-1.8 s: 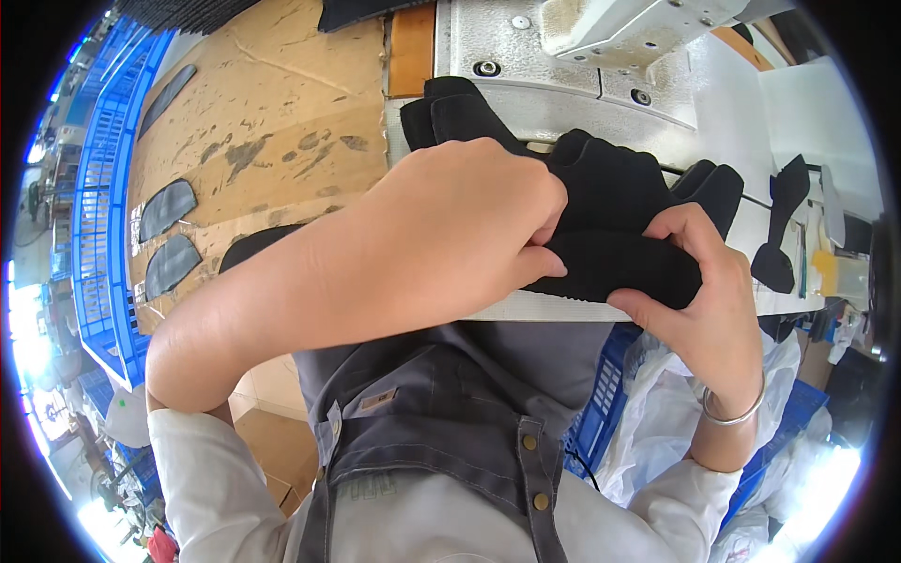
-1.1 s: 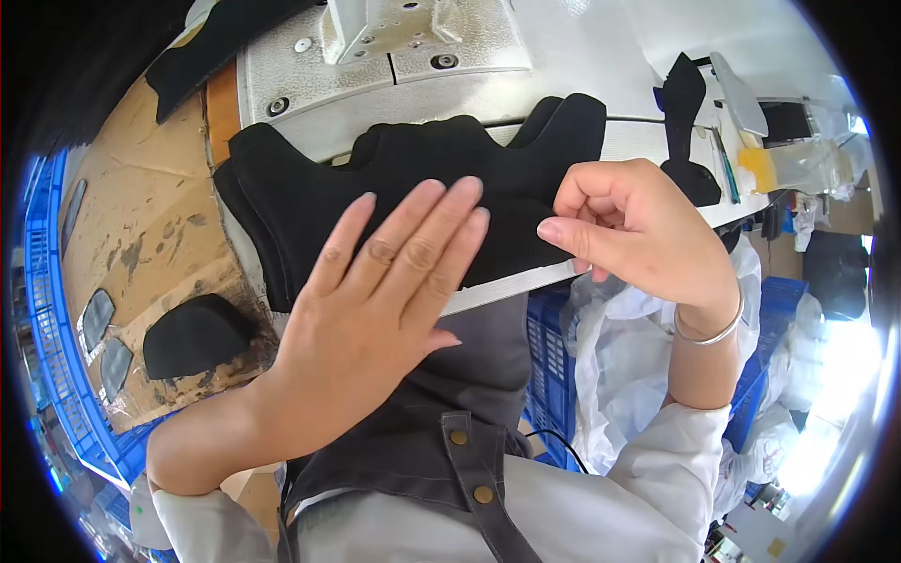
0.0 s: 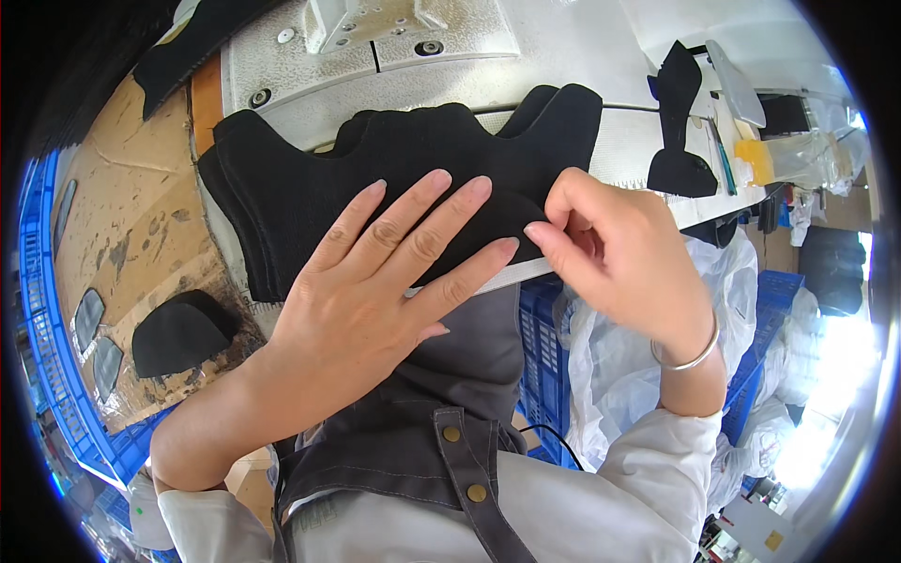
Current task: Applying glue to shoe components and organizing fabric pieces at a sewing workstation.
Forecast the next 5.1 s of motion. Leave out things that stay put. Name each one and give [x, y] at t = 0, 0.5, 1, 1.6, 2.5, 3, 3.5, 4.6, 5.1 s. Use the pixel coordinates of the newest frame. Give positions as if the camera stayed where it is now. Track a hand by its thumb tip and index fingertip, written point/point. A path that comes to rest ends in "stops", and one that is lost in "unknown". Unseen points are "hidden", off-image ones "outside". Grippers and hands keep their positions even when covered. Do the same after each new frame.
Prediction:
black half-moon fabric patch: [486, 232] [459, 231] [145, 58] [230, 24] [230, 24] hidden hidden hidden hidden
black half-moon fabric patch: [65, 211] [65, 211] [65, 211] [74, 198] [345, 237] [399, 241] [388, 243] [373, 245] [361, 247]
black shoe upper fabric panel: [415, 169] [412, 174] [157, 32] [193, 27] stops
left hand: [426, 335]/[507, 250] [447, 319]/[505, 225] unknown
right hand: [531, 237]/[572, 232] [543, 238]/[595, 224] [475, 246]/[473, 176] [482, 239]/[479, 176] [460, 252]/[473, 222] [469, 240]/[462, 196] [463, 243]/[460, 197] [446, 270]/[441, 184] [446, 262]/[441, 180]

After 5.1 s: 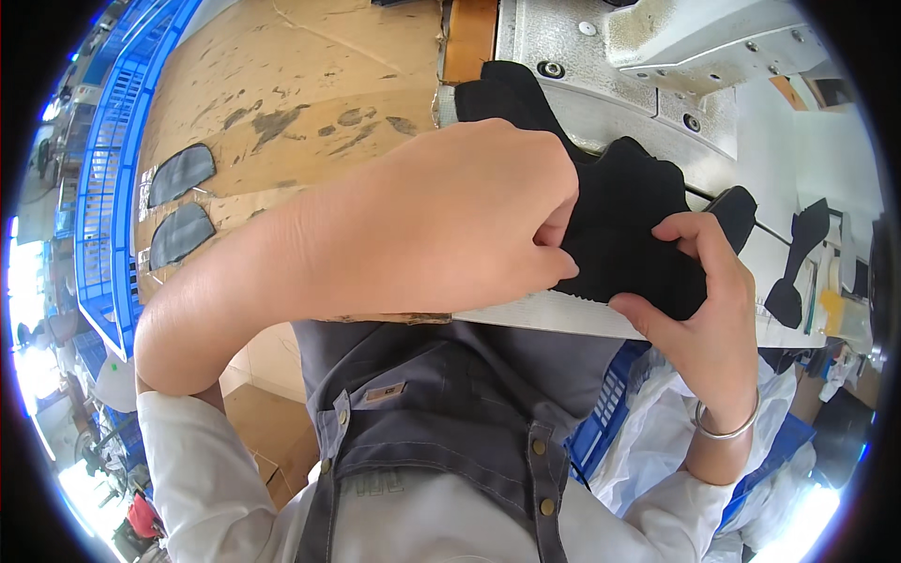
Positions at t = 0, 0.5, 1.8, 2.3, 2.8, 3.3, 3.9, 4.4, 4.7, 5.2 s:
black half-moon fabric patch: [608, 265] [603, 264] [686, 276] [685, 278] [657, 276] outside outside outside hidden hidden
black half-moon fabric patch: [180, 173] [180, 173] [180, 173] [180, 173] [180, 173] [180, 173] [180, 173] [197, 117] [666, 274] [629, 247]
black shoe upper fabric panel: [626, 204] [626, 204] [626, 204] [626, 204] [632, 213] outside outside stops
left hand: [550, 261]/[515, 243] [549, 253]/[518, 232] [572, 354]/[638, 272] [573, 355]/[639, 284] [565, 317]/[646, 218] [305, 53]/outside [288, 105]/[285, 96] [186, 140]/[183, 101] [687, 300]/[721, 119] [598, 242]/[535, 212]
right hand: [630, 301]/[668, 238] [631, 300]/[668, 240] [689, 286]/[701, 295] [680, 291]/[703, 292] [686, 286]/[747, 260] [706, 321]/[757, 274] [681, 284]/[676, 265] [709, 307]/[721, 285] [611, 368]/[675, 236] [649, 265]/[666, 237]

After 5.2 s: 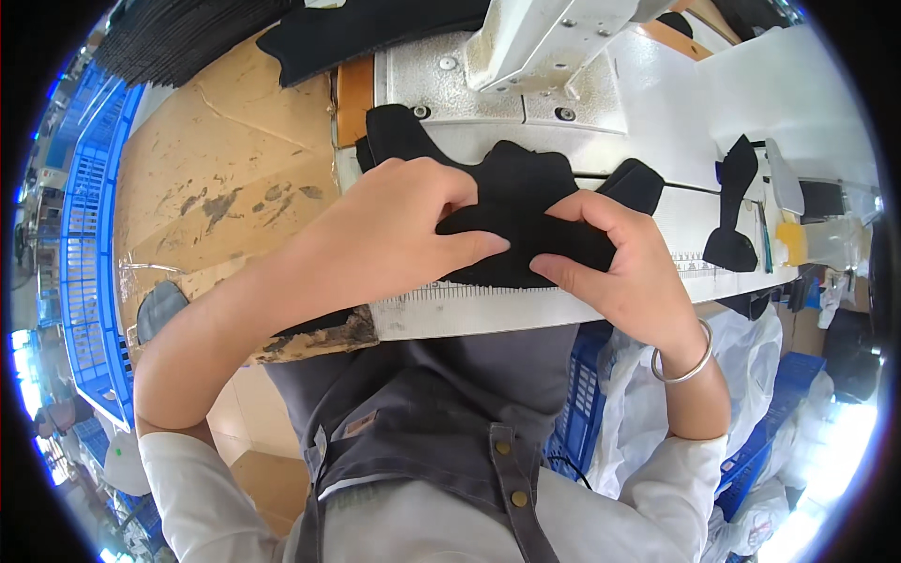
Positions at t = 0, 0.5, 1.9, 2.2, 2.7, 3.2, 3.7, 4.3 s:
black half-moon fabric patch: [524, 245] [522, 251] [520, 245] [515, 247] [535, 253] [533, 248] [537, 245] [561, 247]
black shoe upper fabric panel: [518, 194] [518, 194] [518, 194] [518, 194] [518, 194] [518, 194] [518, 194] [546, 220]
left hand: [493, 248]/[431, 237] [500, 254]/[439, 224] [469, 235]/[432, 217] [458, 243]/[439, 216] [499, 351]/[516, 247] [497, 352]/[528, 259] [491, 348]/[532, 260] [515, 256]/[542, 192]
right hand: [546, 256]/[559, 226] [542, 272]/[557, 225] [543, 280]/[563, 228] [544, 282]/[559, 227] [559, 259]/[579, 232] [589, 259]/[616, 271] [588, 271]/[613, 263] [622, 262]/[642, 229]

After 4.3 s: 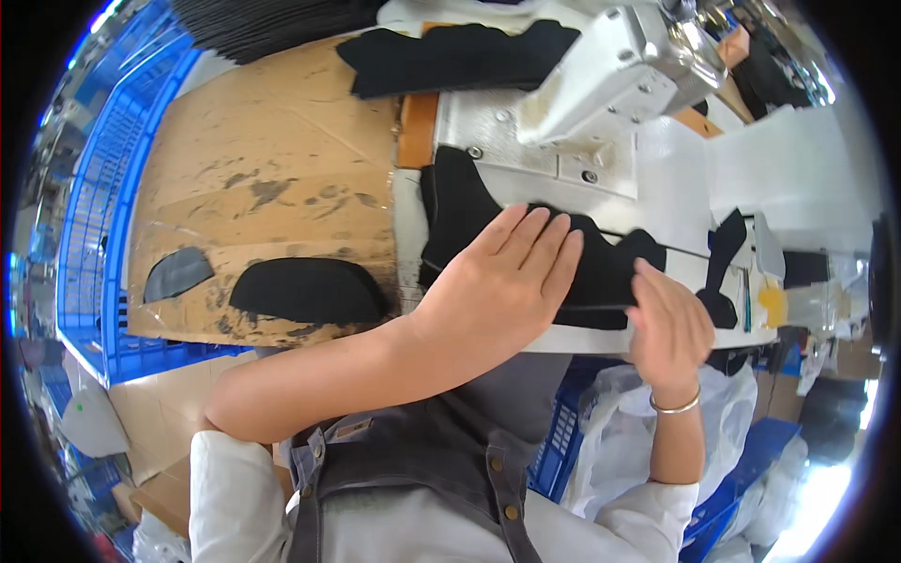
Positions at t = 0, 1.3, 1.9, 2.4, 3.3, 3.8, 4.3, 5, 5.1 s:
black half-moon fabric patch: [570, 286] [458, 66] [458, 66] hidden hidden hidden hidden hidden hidden
black half-moon fabric patch: [177, 273] [159, 260] [538, 285] [541, 289] [539, 293] [531, 288] stops
black shoe upper fabric panel: [563, 260] [451, 70] stops
left hand: [534, 287]/[565, 237] [175, 281]/[170, 240] [499, 287]/[496, 236] [511, 296]/[457, 273] [506, 298]/[459, 273] [490, 282]/[460, 267] [486, 285]/[457, 270] [486, 284]/[464, 260] [486, 284]/[464, 259]
right hand: [620, 304]/[639, 277] [576, 311]/[581, 276] [528, 324]/[537, 296] [561, 313]/[573, 283] [553, 319]/[571, 286] stops

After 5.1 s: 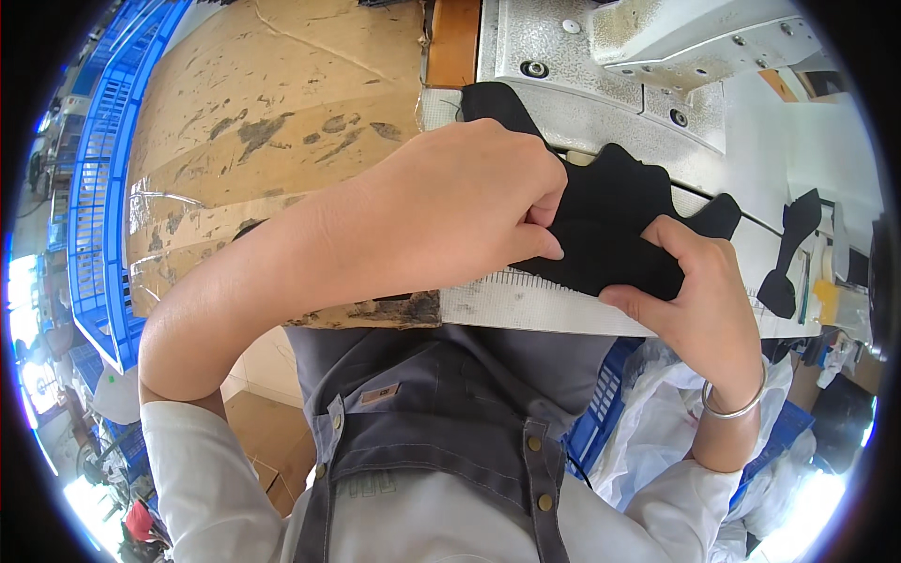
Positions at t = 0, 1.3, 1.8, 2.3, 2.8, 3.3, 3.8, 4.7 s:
black half-moon fabric patch: [594, 256] [620, 267] [617, 264] [641, 263] [625, 292] outside outside hidden
black shoe upper fabric panel: [608, 208] [608, 208] [608, 208] [608, 208] [560, 187] outside outside outside
stack of black half-moon patches: [306, 252] [306, 252] [306, 252] [306, 252] [306, 252] [306, 252] [312, 260] outside
left hand: [547, 245]/[519, 211] [555, 359]/[604, 260] [564, 359]/[606, 284] [586, 365]/[636, 284] [491, 296]/[610, 118] [523, 45]/outside [474, 28]/outside [262, 318]/[249, 248]
right hand: [614, 294]/[648, 254] [664, 283]/[690, 296] [661, 289]/[689, 297] [641, 320]/[681, 251] [680, 375]/[722, 327] [568, 315]/[568, 280] [372, 282]/[361, 180] outside

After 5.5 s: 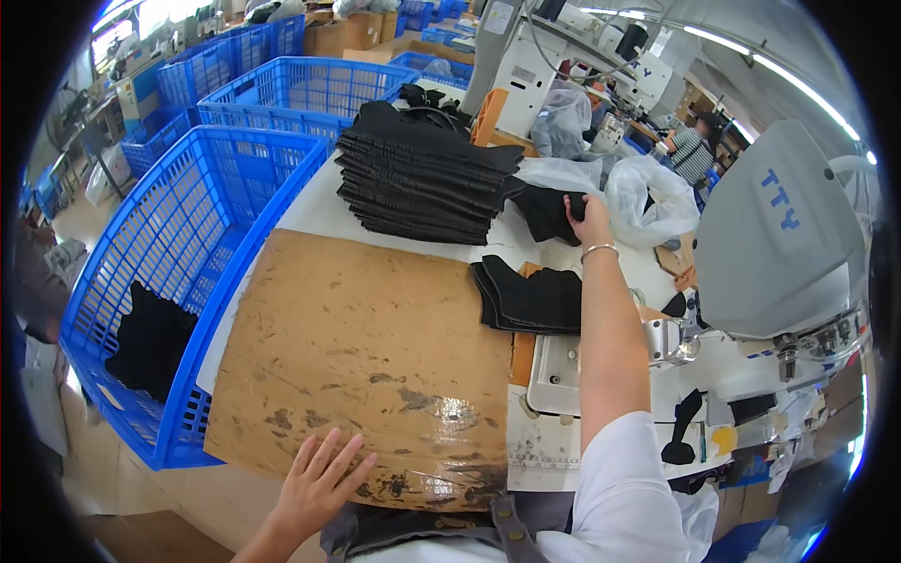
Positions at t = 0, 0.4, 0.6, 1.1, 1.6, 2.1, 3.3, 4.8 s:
glue-stained cardboard sheet: [366, 369] [366, 369] [366, 397] [161, 540] [254, 501] [307, 438] [303, 482] [303, 482]
thick stack of black shoe uppers: [425, 176] [425, 176] [425, 176] [425, 176] [425, 176] [425, 176] [425, 176] [413, 238]
left hand: [348, 480]/[368, 458] [348, 484]/[367, 462] [361, 506]/[381, 477] unknown
right hand: [579, 195]/[573, 192] [575, 180]/[568, 179] [567, 201]/[578, 200] [534, 391]/[530, 373] [559, 458]/[552, 444] [574, 455]/[568, 446] [556, 462]/[554, 453] [563, 454]/[614, 358]

